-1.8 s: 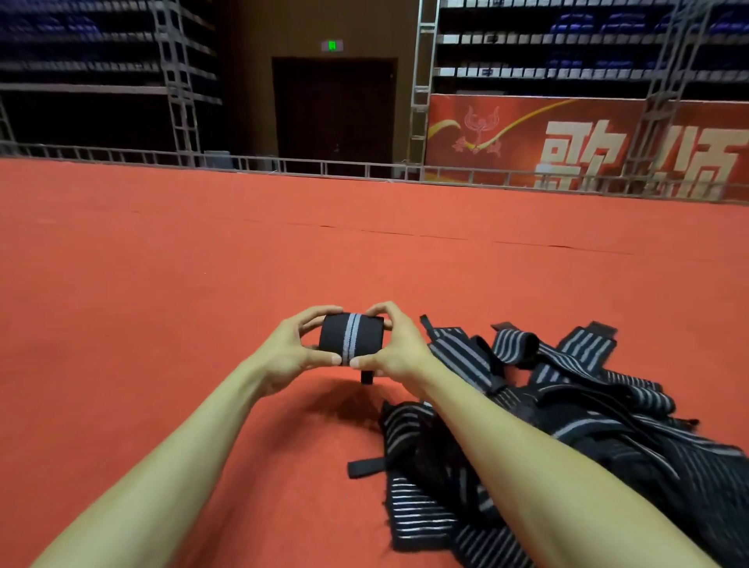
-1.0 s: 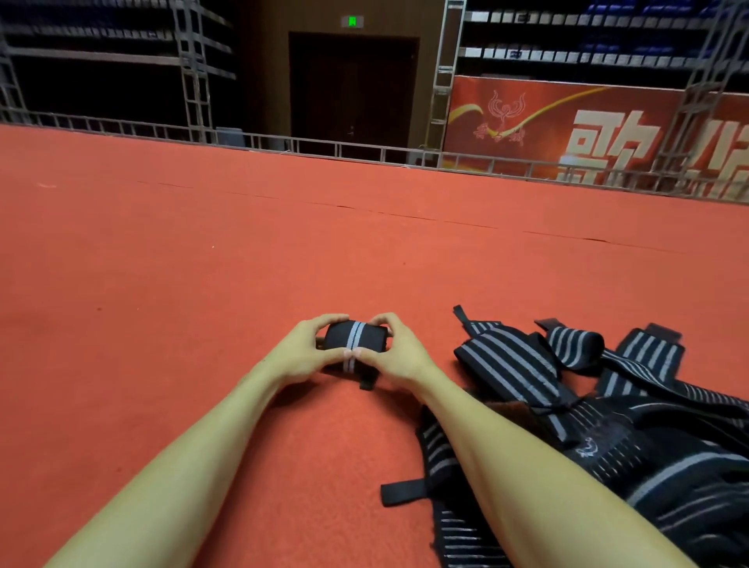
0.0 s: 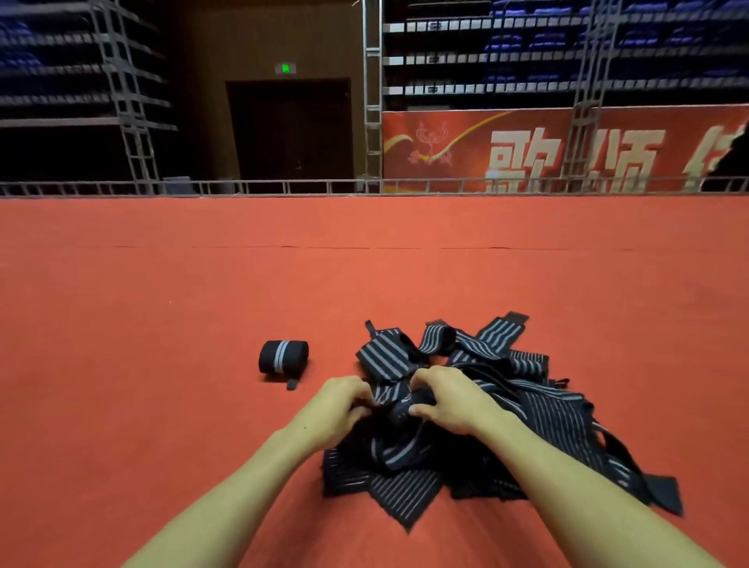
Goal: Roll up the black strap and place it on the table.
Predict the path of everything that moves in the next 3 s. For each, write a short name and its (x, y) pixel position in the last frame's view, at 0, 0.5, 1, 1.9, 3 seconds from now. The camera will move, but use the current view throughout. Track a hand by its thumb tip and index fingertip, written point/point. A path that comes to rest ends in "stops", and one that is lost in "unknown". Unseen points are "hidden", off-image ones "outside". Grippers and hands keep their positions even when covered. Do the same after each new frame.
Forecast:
black strap with four grey stripes: hidden (370, 402) (382, 382) (475, 352) (512, 344)
pile of black striped straps: (480, 427) (480, 427) (486, 412) (464, 429) (497, 453)
left hand: (365, 405)/(370, 402) (356, 397)/(357, 400) (379, 401)/(374, 381) (447, 370)/(467, 356) (490, 388)/(500, 365)
right hand: (406, 406)/(411, 384) (384, 400)/(385, 380) (402, 390)/(391, 387) (474, 367)/(480, 350) (523, 322)/(531, 300)

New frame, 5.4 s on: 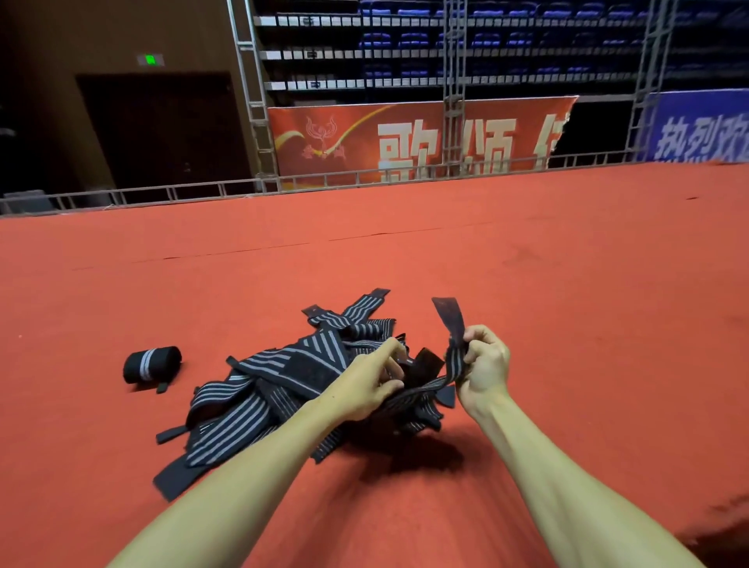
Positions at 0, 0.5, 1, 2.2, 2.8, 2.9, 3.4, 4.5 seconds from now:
black strap with four grey stripes: hidden (437, 369) (441, 359) (367, 221) (346, 268) (336, 290) (327, 305) (334, 307)
black strap with four grey stripes: hidden (399, 358) (349, 352) (245, 289) (264, 287) (268, 299) (283, 304) hidden

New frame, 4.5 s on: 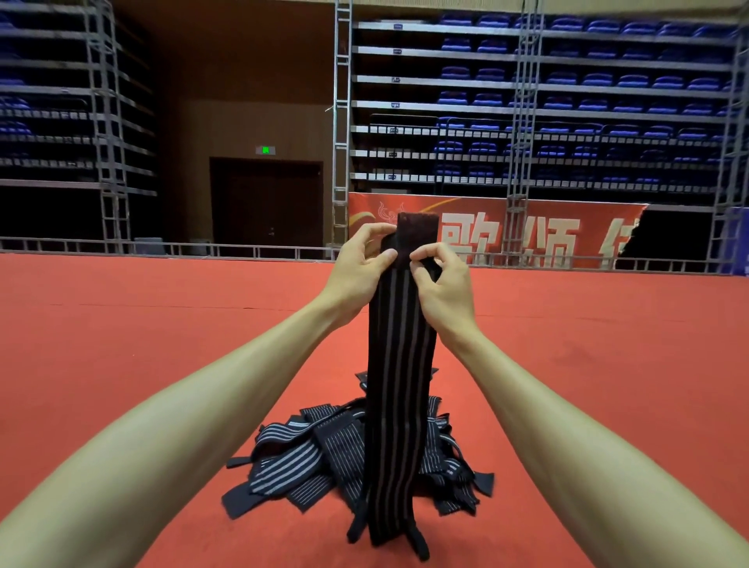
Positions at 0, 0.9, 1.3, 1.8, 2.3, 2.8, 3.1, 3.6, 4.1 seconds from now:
black strap with four grey stripes: (399, 375) (396, 381) (400, 384) (395, 387) (396, 393) (390, 388) (393, 383) (397, 375) (404, 375)
left hand: (391, 253)/(398, 230) (390, 257)/(392, 234) (389, 246)/(400, 246) (393, 257)/(392, 250) (390, 257)/(384, 250) (378, 245)/(376, 236) (391, 254)/(382, 222) (385, 273)/(384, 253) (398, 345)/(405, 285)
right hand: (415, 263)/(409, 259) (403, 263)/(407, 247) (406, 268)/(412, 253) (404, 276)/(410, 257) (401, 283)/(405, 263) (392, 279)/(391, 254) (395, 270)/(398, 243) (404, 263)/(401, 230) (416, 255)/(418, 223)

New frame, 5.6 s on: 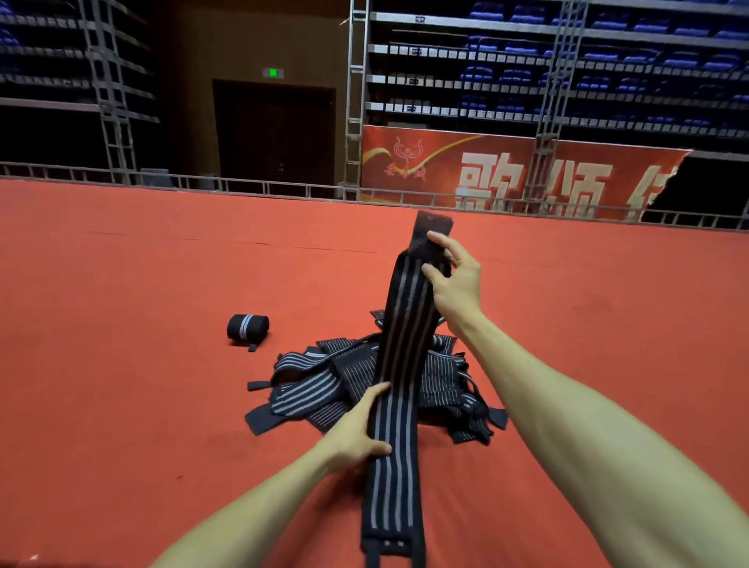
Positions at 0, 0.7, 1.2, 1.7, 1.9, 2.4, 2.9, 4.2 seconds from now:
black strap with four grey stripes: (400, 381) (385, 404) (383, 385) (391, 370) (389, 371) (385, 368) (389, 365) (387, 359)
left hand: (388, 451)/(391, 384) (353, 390)/(357, 396) (376, 314)/(382, 315) (378, 313)/(383, 314) (378, 320)/(384, 318) (377, 321)/(384, 316) (384, 314)/(385, 315) (379, 311)/(386, 306)
right hand: (425, 268)/(425, 236) (405, 322)/(401, 291) (388, 349)/(383, 323) (390, 322)/(396, 316) (392, 319)/(396, 308) (389, 322)/(389, 313) (392, 321)/(390, 312) (384, 311)/(386, 304)

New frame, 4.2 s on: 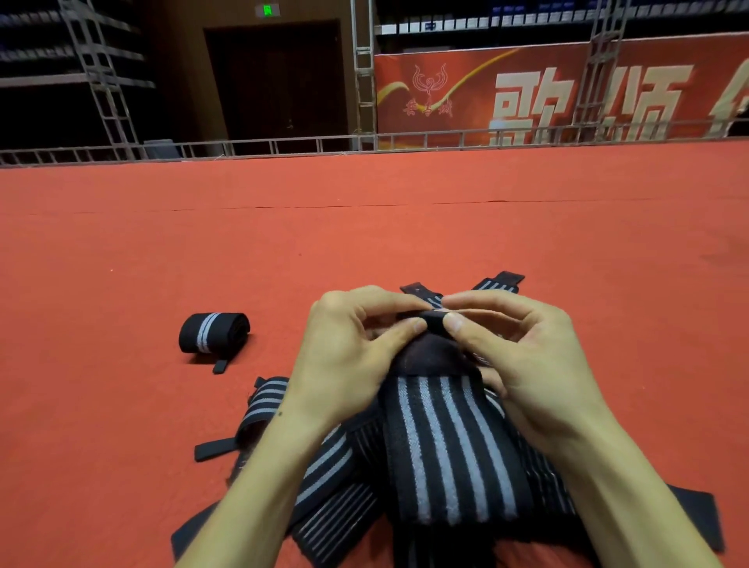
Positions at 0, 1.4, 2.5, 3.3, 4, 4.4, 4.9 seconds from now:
black strap with four grey stripes: (452, 443) (449, 412) (444, 379) (437, 358) (441, 359) (439, 357) (430, 354)
left hand: (421, 319)/(437, 307) (432, 308)/(432, 290) (442, 337)/(426, 296) (423, 321)/(424, 268) (438, 305)/(437, 274) (443, 329)/(424, 270) (412, 313)/(415, 280)
right hand: (434, 321)/(438, 304) (444, 305)/(432, 297) (440, 322)/(435, 287) (440, 335)/(443, 268) (444, 333)/(455, 291) (451, 318)/(451, 276) (433, 310)/(443, 270)

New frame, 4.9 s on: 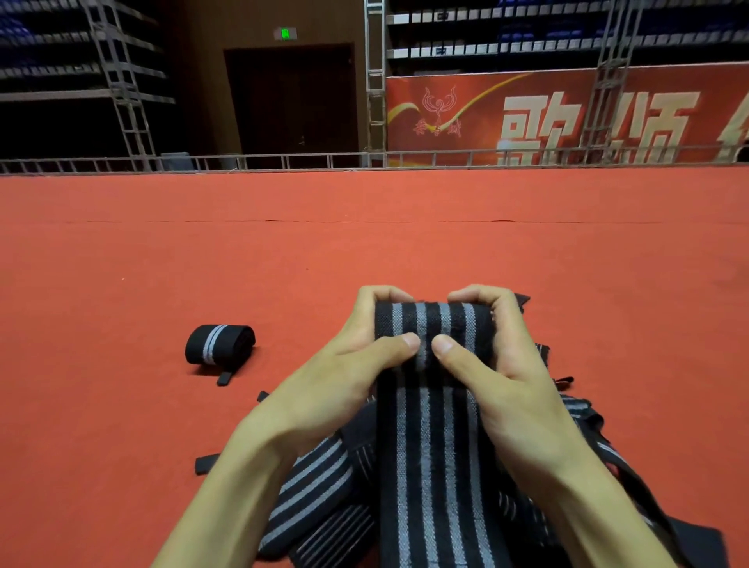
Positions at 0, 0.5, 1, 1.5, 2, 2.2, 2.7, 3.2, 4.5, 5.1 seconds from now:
black strap with four grey stripes: (433, 377) (427, 383) (429, 385) (429, 380) (423, 346) (419, 351) (432, 359) (435, 344) (453, 353) (444, 351)
left hand: (416, 335)/(420, 303) (416, 353)/(419, 310) (434, 339)/(430, 296) (433, 334)/(426, 296) (430, 361)/(423, 308) (421, 368)/(423, 308) (439, 321)/(427, 297) (442, 362)/(426, 288) (447, 326)/(441, 305) (446, 346)/(431, 310)
right hand: (436, 333)/(447, 295) (424, 346)/(440, 307) (430, 351)/(436, 312) (432, 365)/(442, 303) (427, 348)/(431, 310) (441, 313)/(431, 314) (431, 362)/(450, 314) (437, 331)/(446, 285) (454, 376)/(454, 317) (458, 371)/(462, 289)

